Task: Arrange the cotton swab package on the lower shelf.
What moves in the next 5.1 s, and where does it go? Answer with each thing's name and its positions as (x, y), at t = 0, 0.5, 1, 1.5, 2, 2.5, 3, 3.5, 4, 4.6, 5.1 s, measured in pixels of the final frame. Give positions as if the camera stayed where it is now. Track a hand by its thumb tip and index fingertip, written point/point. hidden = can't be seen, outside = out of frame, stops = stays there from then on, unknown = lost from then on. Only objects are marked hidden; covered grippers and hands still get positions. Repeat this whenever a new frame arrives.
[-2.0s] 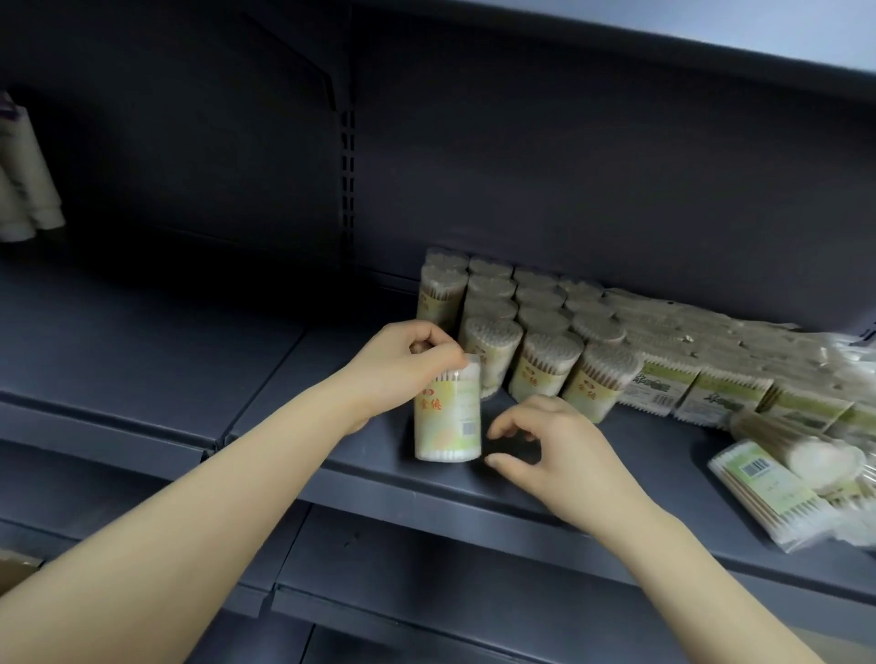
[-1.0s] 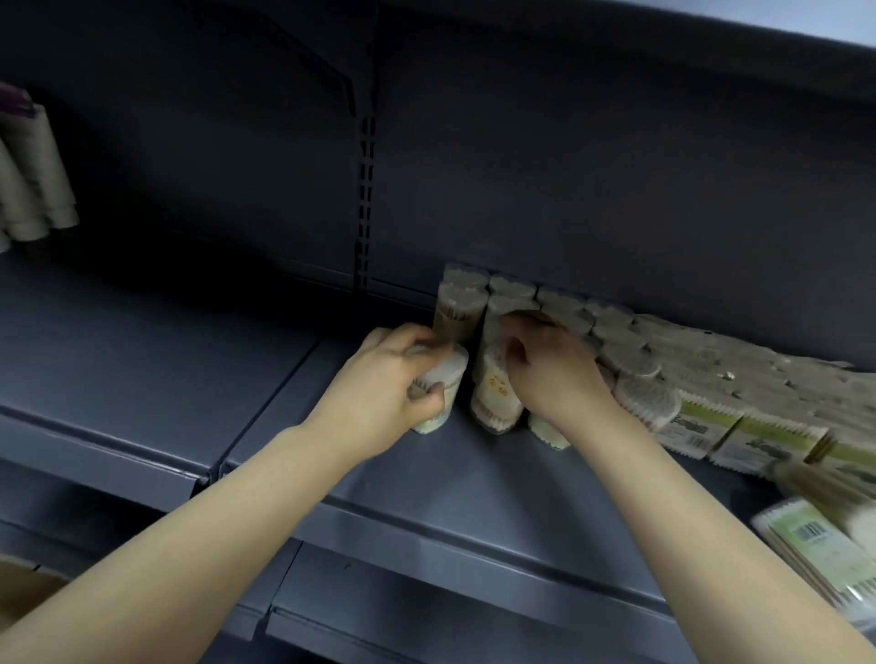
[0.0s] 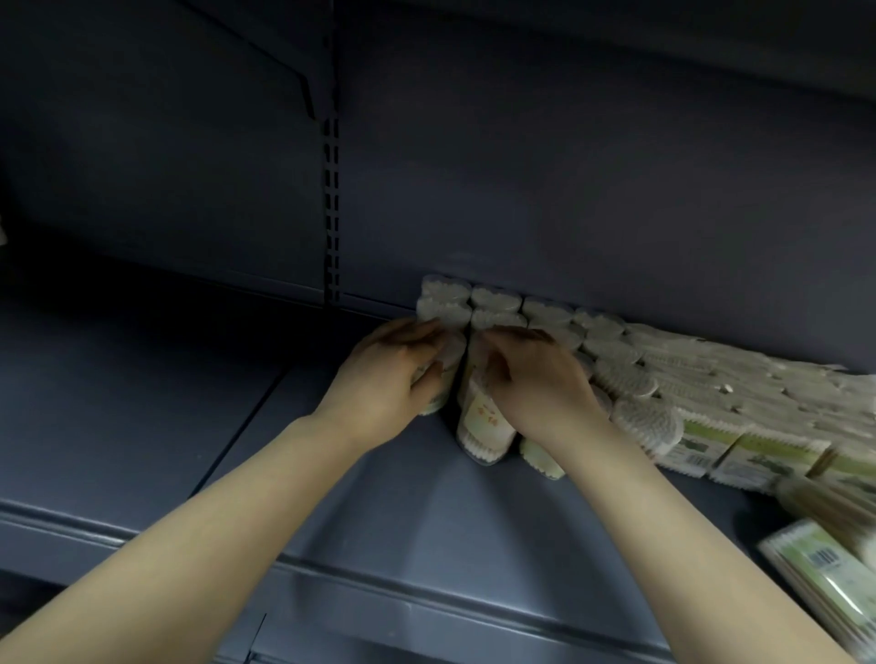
heart-shaped cotton swab tub: (827, 578) (827, 578) (827, 578) (827, 578) (827, 578) (827, 578) (820, 578) (785, 589) (699, 569) (662, 553) (679, 543)
left hand: (443, 363)/(438, 339) (444, 368)/(438, 352) (442, 381)/(457, 352) (498, 448)/(496, 459) (645, 529)/(647, 524) (740, 589)/(734, 562) (731, 588)/(731, 565) (693, 565)/(696, 544) (627, 544)/(648, 475) (640, 572)/(654, 523) (723, 641)/(668, 517)
right hand: (491, 348)/(476, 338) (488, 347)/(471, 336) (524, 353)/(508, 332) (602, 426)/(580, 394) (763, 545)/(736, 498) outside (860, 658)/outside (829, 663)/(868, 593) (750, 656)/(774, 577) (746, 641)/(738, 563) (776, 574)/(775, 511)

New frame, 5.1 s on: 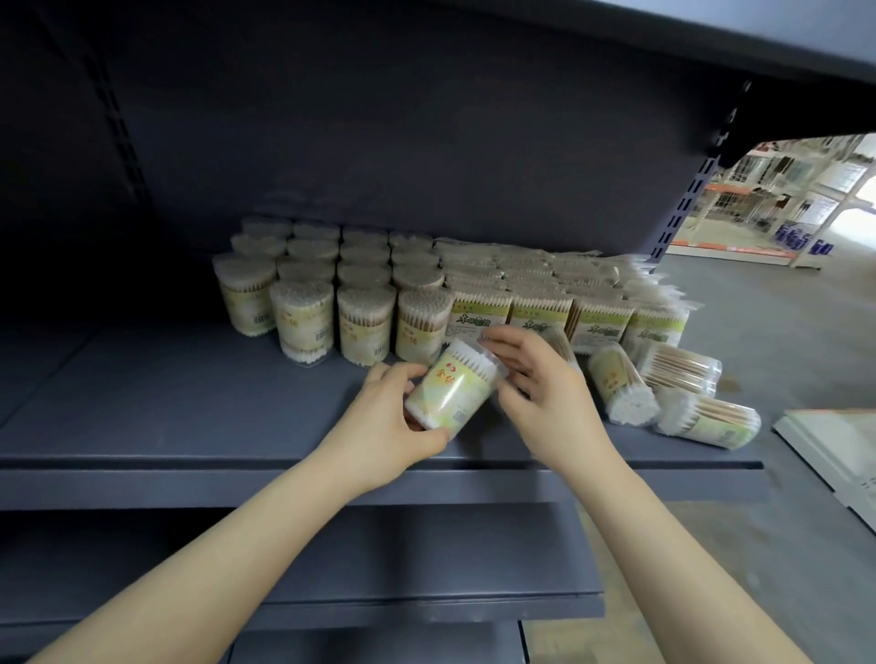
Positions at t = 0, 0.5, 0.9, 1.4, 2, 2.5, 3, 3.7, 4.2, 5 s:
heart-shaped cotton swab tub: (453, 387) (450, 375) (446, 378) (393, 380) (292, 374) (282, 364) (246, 335) (260, 311) (253, 313) (242, 317)
left hand: (463, 435)/(437, 367) (474, 419)/(434, 372) (472, 419)/(430, 369) (411, 407)/(368, 365) (310, 394)/(286, 306) (281, 386)/(292, 327) (235, 363)/(239, 304) (244, 353)/(256, 290) (277, 325)/(294, 291) (420, 376)/(443, 365)
right hand: (500, 383)/(479, 332) (484, 342)/(468, 321) (479, 344)/(464, 323) (462, 347)/(434, 314) (392, 310)/(364, 282) (355, 288)/(332, 267) (319, 279)/(303, 255) (302, 278)/(289, 259) (350, 278)/(334, 262) (523, 365)/(536, 320)

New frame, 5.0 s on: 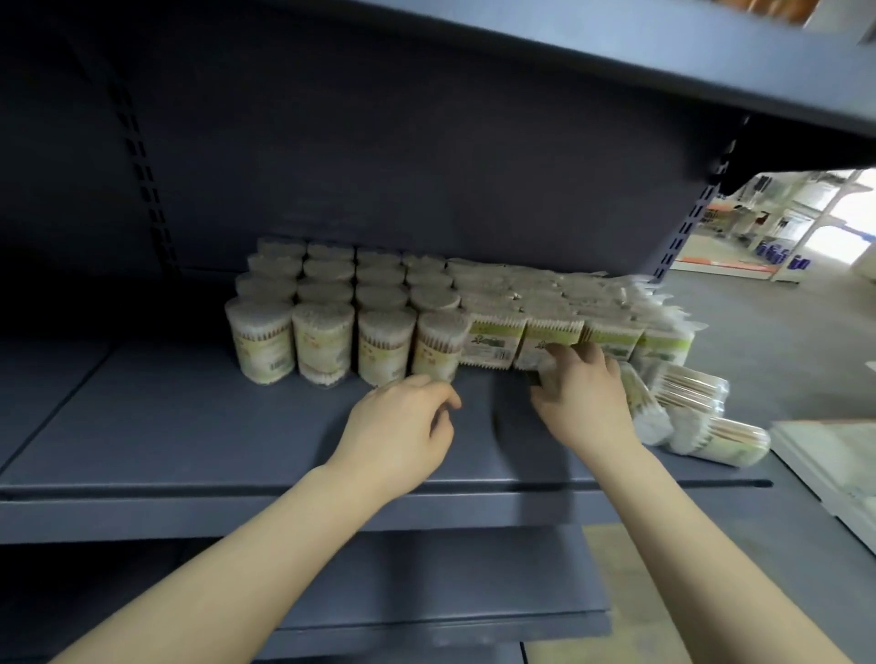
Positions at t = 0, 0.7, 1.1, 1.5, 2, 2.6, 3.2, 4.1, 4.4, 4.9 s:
heart-shaped cotton swab tub: (550, 367) (550, 387) (541, 383) (525, 387) (497, 390) (439, 374) (418, 377) (375, 371) (319, 382) (237, 381)
left hand: (445, 399)/(466, 387) (450, 404)/(465, 393) (449, 412)/(463, 390) (489, 418)/(474, 346) (491, 411)/(467, 342) (444, 412)/(426, 375) (433, 416)/(428, 383) (399, 408)/(366, 304) (338, 406)/(307, 340) (256, 395)/(245, 336)
right hand: (540, 386)/(551, 341) (536, 417)/(562, 362) (537, 392)/(558, 346) (547, 351)/(550, 329) (511, 324)/(508, 336) (486, 345)/(455, 320) (451, 327)/(433, 316) (422, 335)/(391, 318) (404, 335)/(370, 311) (349, 333)/(317, 308)

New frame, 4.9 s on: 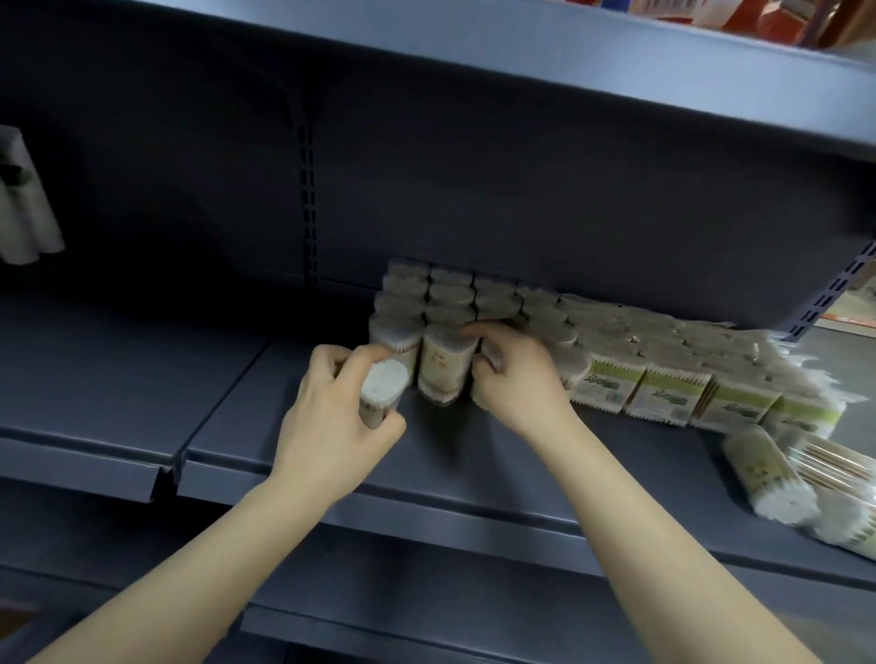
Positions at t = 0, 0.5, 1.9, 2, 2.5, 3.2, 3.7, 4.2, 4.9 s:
heart-shaped cotton swab tub: (382, 390) (357, 379) (360, 285) (365, 282) (377, 270) (368, 273) stops
left hand: (394, 406)/(391, 351) (358, 388)/(361, 354) (362, 271)/(368, 267) (361, 279)/(363, 260) (376, 264)/(375, 246) (379, 263)/(386, 239) (388, 266)/(398, 262) (468, 322)/(483, 315) (607, 416)/(628, 408)
right hand: (480, 359)/(450, 331) (448, 335)/(425, 309) (408, 282)/(402, 273) (407, 282)/(402, 271) (405, 282)/(403, 276) (411, 280)/(403, 258) (439, 294)/(430, 270) (528, 339)/(508, 318) (707, 439)/(687, 400)

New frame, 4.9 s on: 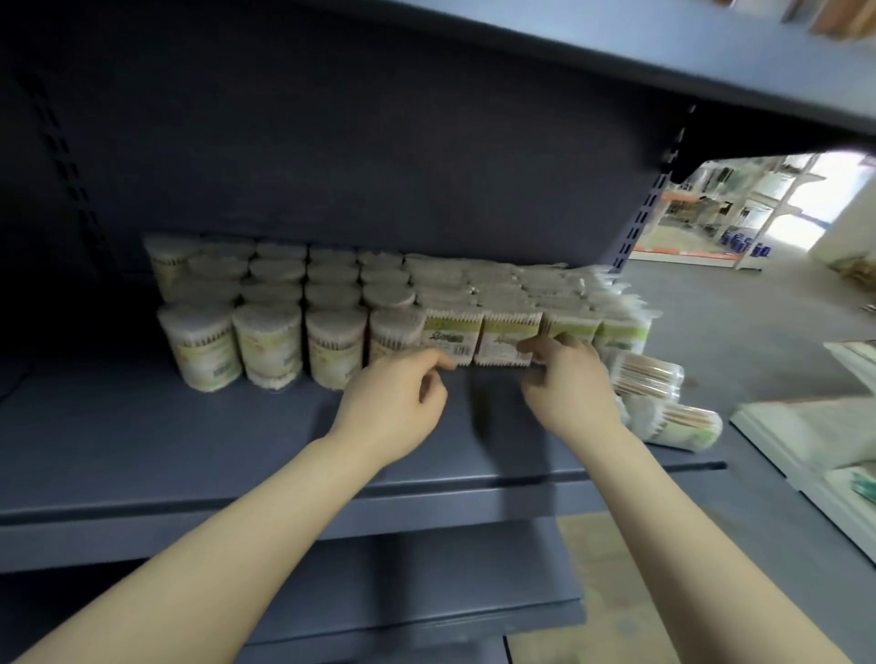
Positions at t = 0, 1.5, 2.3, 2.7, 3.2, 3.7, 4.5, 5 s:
heart-shaped cotton swab tub: (617, 407) (493, 377) (449, 362) (424, 362) (386, 360) (326, 369) (188, 396) (159, 384)
left hand: (436, 370)/(458, 358) (404, 398)/(418, 388) (473, 414)/(439, 378) (459, 405)/(412, 381) (418, 394)/(364, 377) (343, 405)/(291, 371) (184, 428)/(125, 399) (156, 408)/(101, 380)
right hand: (535, 373)/(520, 340) (510, 398)/(503, 333) (456, 323)/(453, 314) (421, 299)/(408, 311) (371, 302)/(352, 313) (331, 293)/(308, 292) (273, 322)/(244, 295) (252, 311)/(232, 284)

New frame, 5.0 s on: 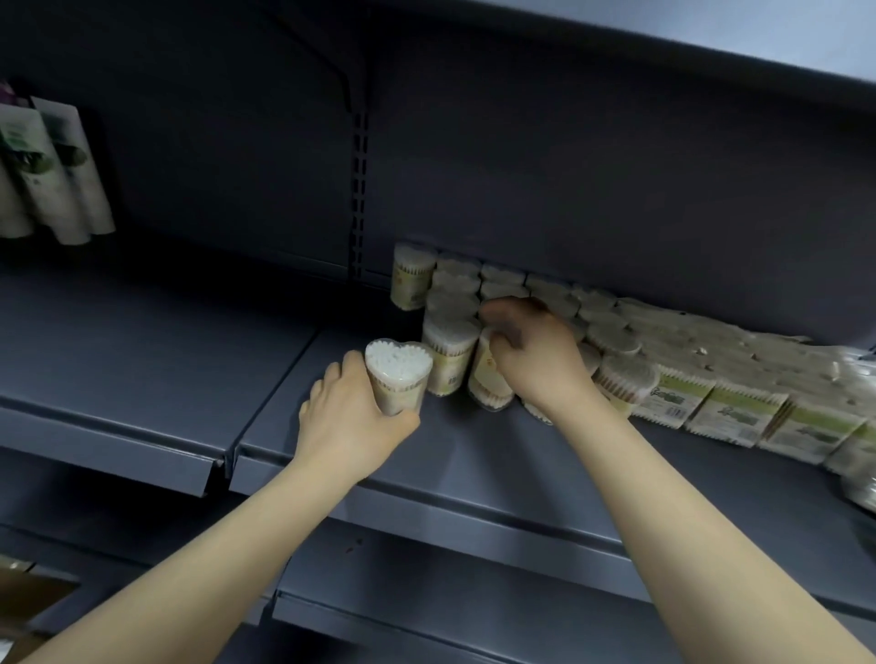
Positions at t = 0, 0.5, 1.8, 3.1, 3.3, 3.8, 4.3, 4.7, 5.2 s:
heart-shaped cotton swab tub: (398, 378) (402, 380) (402, 290) (410, 276) (415, 291) stops
left hand: (413, 403)/(374, 368) (409, 366)/(412, 338) (396, 282)/(406, 305) (421, 267)/(431, 260) (438, 277)/(446, 268) (536, 334)/(542, 327) (659, 421)/(674, 409) (740, 492)/(753, 491) (830, 530)/(829, 539)
right hand: (499, 333)/(481, 305) (479, 317)/(462, 290) (443, 279)/(443, 269) (475, 276)/(457, 254) (499, 286)/(479, 267) (596, 336)/(570, 312) (753, 423)/(716, 386) outside/(851, 462) outside

